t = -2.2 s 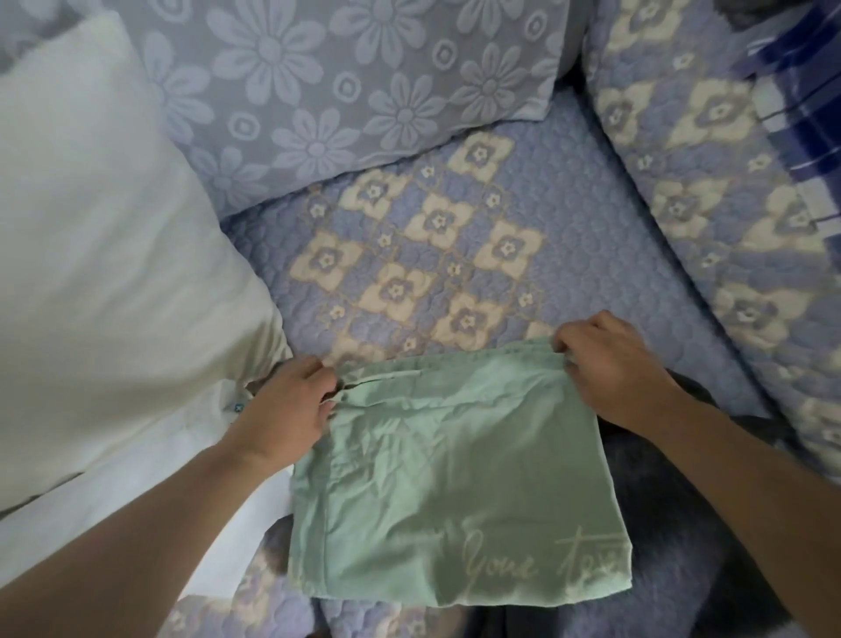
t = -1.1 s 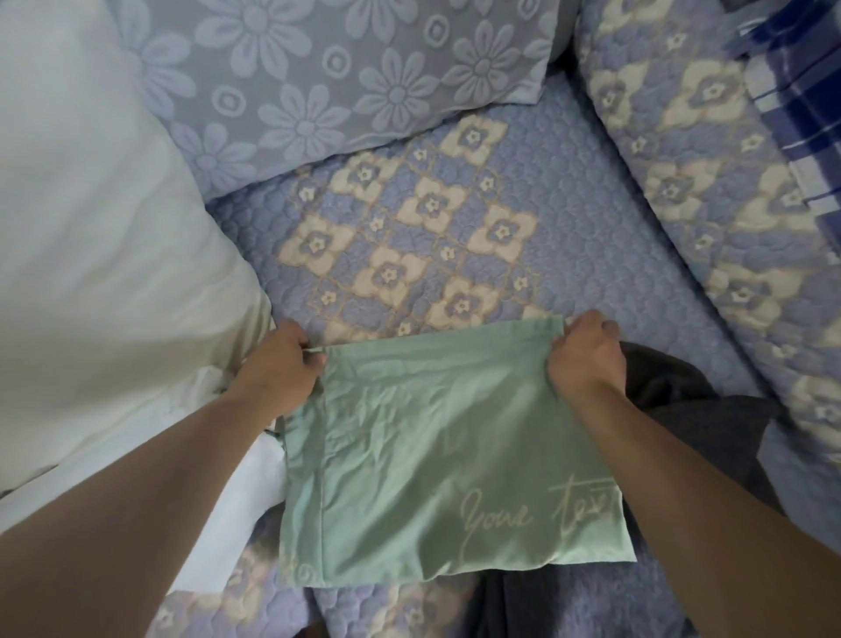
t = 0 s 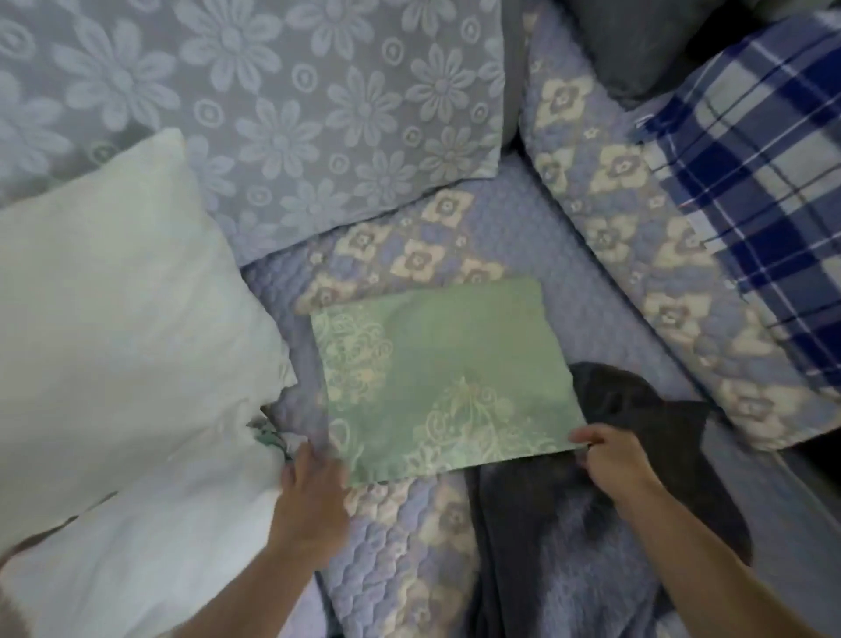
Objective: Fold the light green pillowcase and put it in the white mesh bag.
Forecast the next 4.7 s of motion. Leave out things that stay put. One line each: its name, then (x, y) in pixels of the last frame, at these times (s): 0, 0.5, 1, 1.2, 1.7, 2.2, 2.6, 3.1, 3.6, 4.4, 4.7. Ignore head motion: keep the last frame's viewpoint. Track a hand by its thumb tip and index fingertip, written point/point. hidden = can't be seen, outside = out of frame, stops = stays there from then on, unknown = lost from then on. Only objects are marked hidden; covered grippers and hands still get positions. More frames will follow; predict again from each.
light green pillowcase: (444, 379) (449, 376) (388, 363) (376, 391) (390, 394) (379, 389) stops
white mesh bag with green zipper: (151, 546) (151, 546) (151, 546) (151, 546) (151, 546) (151, 546) (153, 547) outside outside (555, 578) (556, 547)
left hand: (336, 502)/(341, 475) (465, 409)/(458, 365) (322, 358)/(364, 371) (359, 404)/(366, 402) (333, 397)/(326, 368) (220, 604)/(221, 583) outside outside outside (671, 369)/(666, 318) (477, 570)/(482, 521)
right hand: (585, 457)/(566, 438) (554, 421)/(553, 415) (388, 436)/(355, 377) (351, 436)/(342, 411) (388, 297)/(394, 292) (280, 479)/(287, 439) (256, 470)/(262, 497) (462, 631)/(455, 632) outside outside outside

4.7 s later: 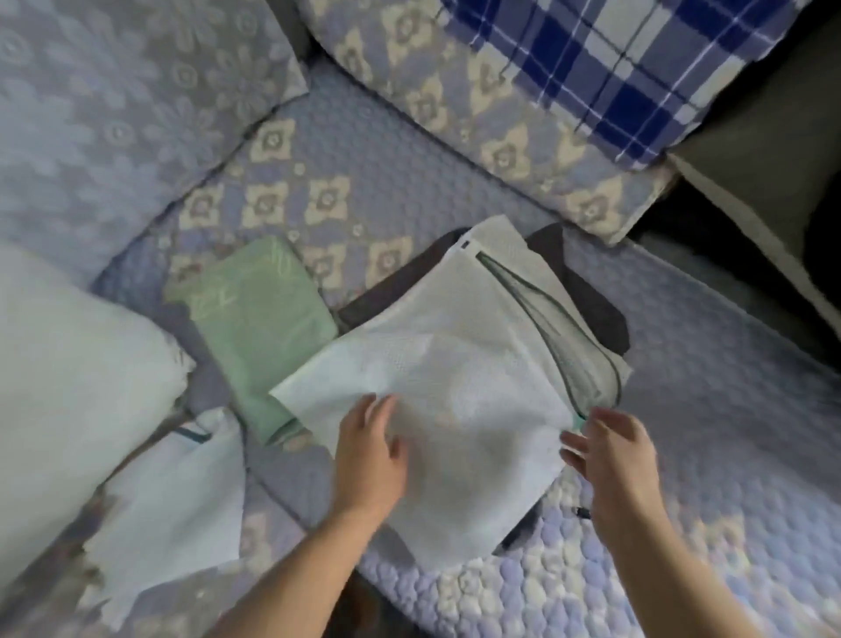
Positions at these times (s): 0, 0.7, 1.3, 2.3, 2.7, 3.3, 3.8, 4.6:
light green pillowcase: (260, 329) (247, 328) (281, 371) (753, 298) (718, 272) (553, 324) (549, 323) (574, 310)
white mesh bag with green zipper: (460, 395) (419, 386) (419, 386) (429, 374) (422, 385) (396, 395) (401, 405) (412, 387)
left hand: (396, 441)/(390, 402) (270, 389)/(265, 396) (259, 457)/(281, 412) (538, 383)/(564, 354) (497, 396)/(516, 390) (485, 395)/(493, 390) (447, 374)/(446, 378) (507, 404)/(509, 314)
right hand: (588, 425)/(582, 412) (296, 320)/(317, 305) (352, 373)/(336, 371) (755, 341)/(758, 295) (765, 300)/(727, 275) (572, 420)/(507, 367) (531, 394)/(501, 363) (518, 389)/(498, 366)

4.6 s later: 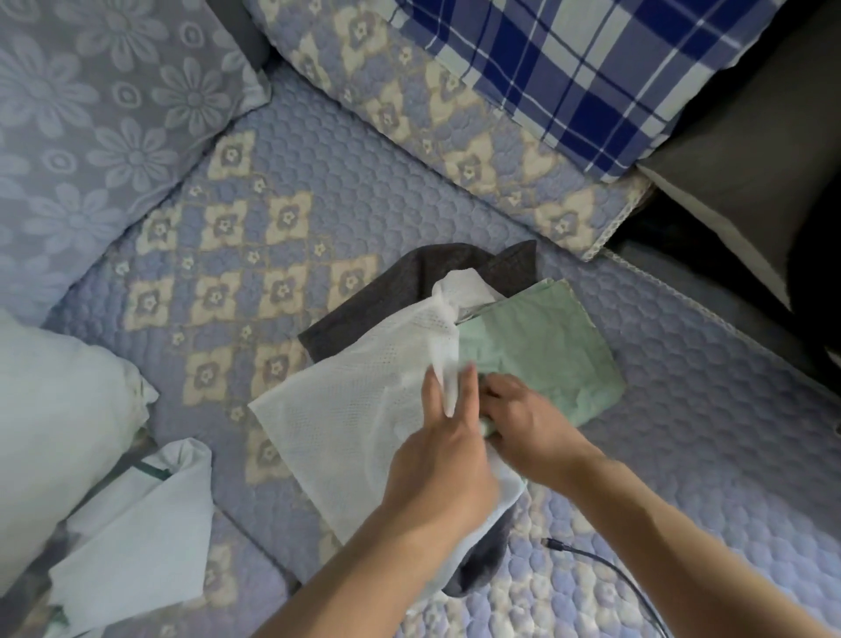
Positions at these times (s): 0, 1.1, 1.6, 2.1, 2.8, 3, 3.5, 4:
light green pillowcase: (532, 353) (529, 372) (461, 378) (435, 393) outside hidden hidden hidden
white mesh bag with green zipper: (374, 421) (408, 445) (410, 440) (402, 469) (321, 441) outside outside hidden
left hand: (460, 453)/(464, 355) (430, 314)/(454, 264) (480, 282)/(478, 279) (416, 291)/(420, 290) outside unknown
right hand: (481, 429)/(458, 405) (573, 403)/(582, 379) (517, 372)/(474, 382) (549, 438)/(560, 439) outside unknown

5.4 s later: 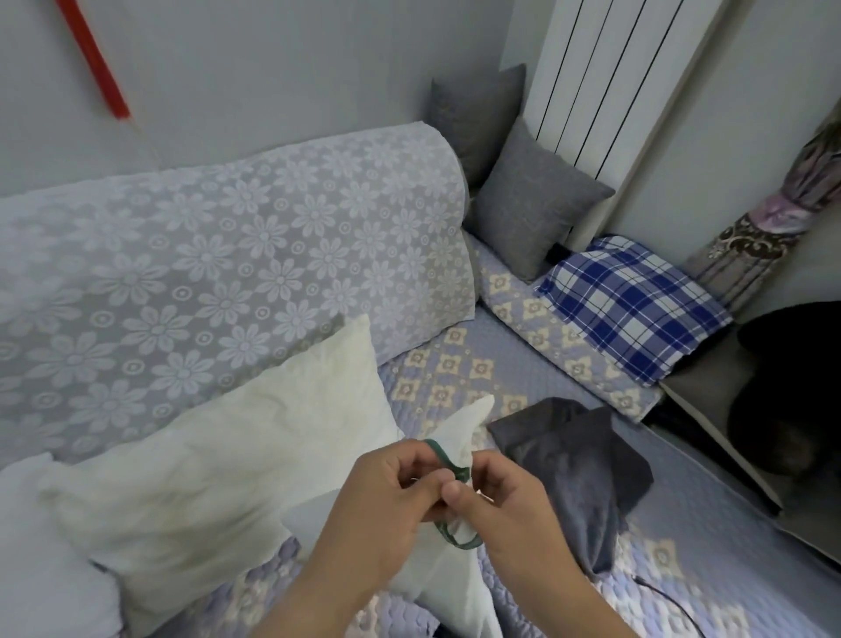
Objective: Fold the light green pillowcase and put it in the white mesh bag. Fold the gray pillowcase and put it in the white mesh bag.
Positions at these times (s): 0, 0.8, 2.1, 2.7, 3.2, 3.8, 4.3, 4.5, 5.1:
white mesh bag with green zipper: (440, 553) (447, 482) (465, 383) stops
white mesh bag with green zipper: (374, 531) (374, 531) (374, 531) (406, 513) (441, 506) (444, 442) (431, 589) (418, 560) (415, 501)
left hand: (444, 475)/(453, 482) (303, 473)/(304, 475) (404, 564)/(393, 556) (438, 520)/(438, 524) (413, 499)/(397, 503) (378, 487)/(392, 474) (348, 540)/(349, 559) (338, 468)/(337, 472) (478, 479)/(478, 487)
right hand: (431, 484)/(446, 480) (578, 413)/(576, 424) (537, 483)/(532, 485) (441, 516)/(440, 526) (472, 446)/(483, 469) (538, 467)/(522, 460) (541, 573)/(548, 568) (502, 485)/(497, 478) (493, 489)/(476, 476)

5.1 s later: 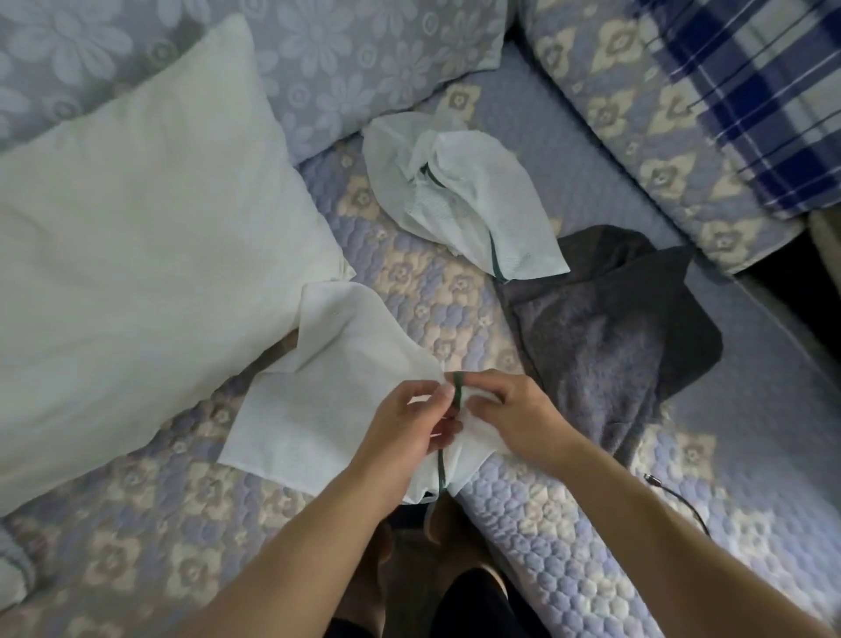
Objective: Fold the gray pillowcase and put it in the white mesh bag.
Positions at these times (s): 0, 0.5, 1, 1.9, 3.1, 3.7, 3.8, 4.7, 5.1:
white mesh bag with green zipper: (348, 395) (330, 410) (367, 394) (394, 396) (478, 425) stops
gray pillowcase: (598, 349) (598, 349) (598, 349) (598, 349) (598, 349) outside outside (799, 117) (340, 176)
left hand: (448, 389)/(447, 396) (426, 430)/(430, 431) (396, 483)/(393, 485) (102, 373)/(121, 350) (330, 490)/(319, 464) outside outside unknown
right hand: (473, 401)/(447, 379) (434, 417)/(436, 392) (514, 325)/(518, 329) (738, 286)/(683, 303) (585, 497)/(604, 462) outside unknown

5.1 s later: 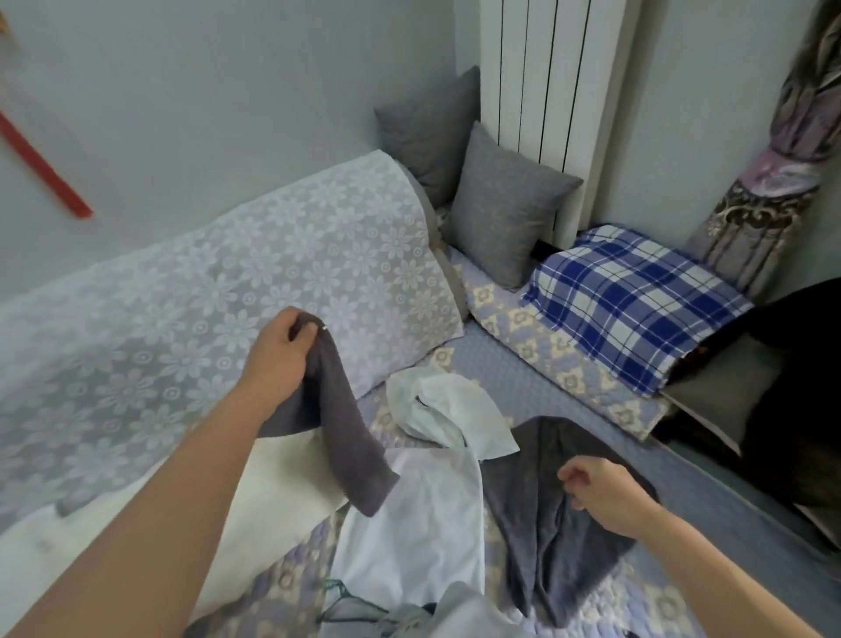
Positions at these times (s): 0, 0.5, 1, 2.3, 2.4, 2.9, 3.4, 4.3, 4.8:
gray pillowcase: (328, 414) (392, 375) (379, 383) (486, 480) (494, 484) (482, 470) (469, 445) (544, 508) (546, 555)
left hand: (310, 323)/(318, 332) (335, 212)/(350, 222) (300, 233)/(313, 241) (453, 402)/(454, 396) (454, 400)/(460, 395) (441, 402)/(453, 377) (376, 395)/(383, 382) (465, 552)/(473, 538) (487, 546)/(487, 540)
right hand: (577, 484)/(563, 486) (484, 522)/(484, 459) (525, 542)/(526, 535) (493, 432)/(487, 428) (492, 422)/(497, 426) (494, 442)/(504, 434) (560, 404)/(572, 426) (656, 616)/(654, 591) (623, 586)/(618, 572)

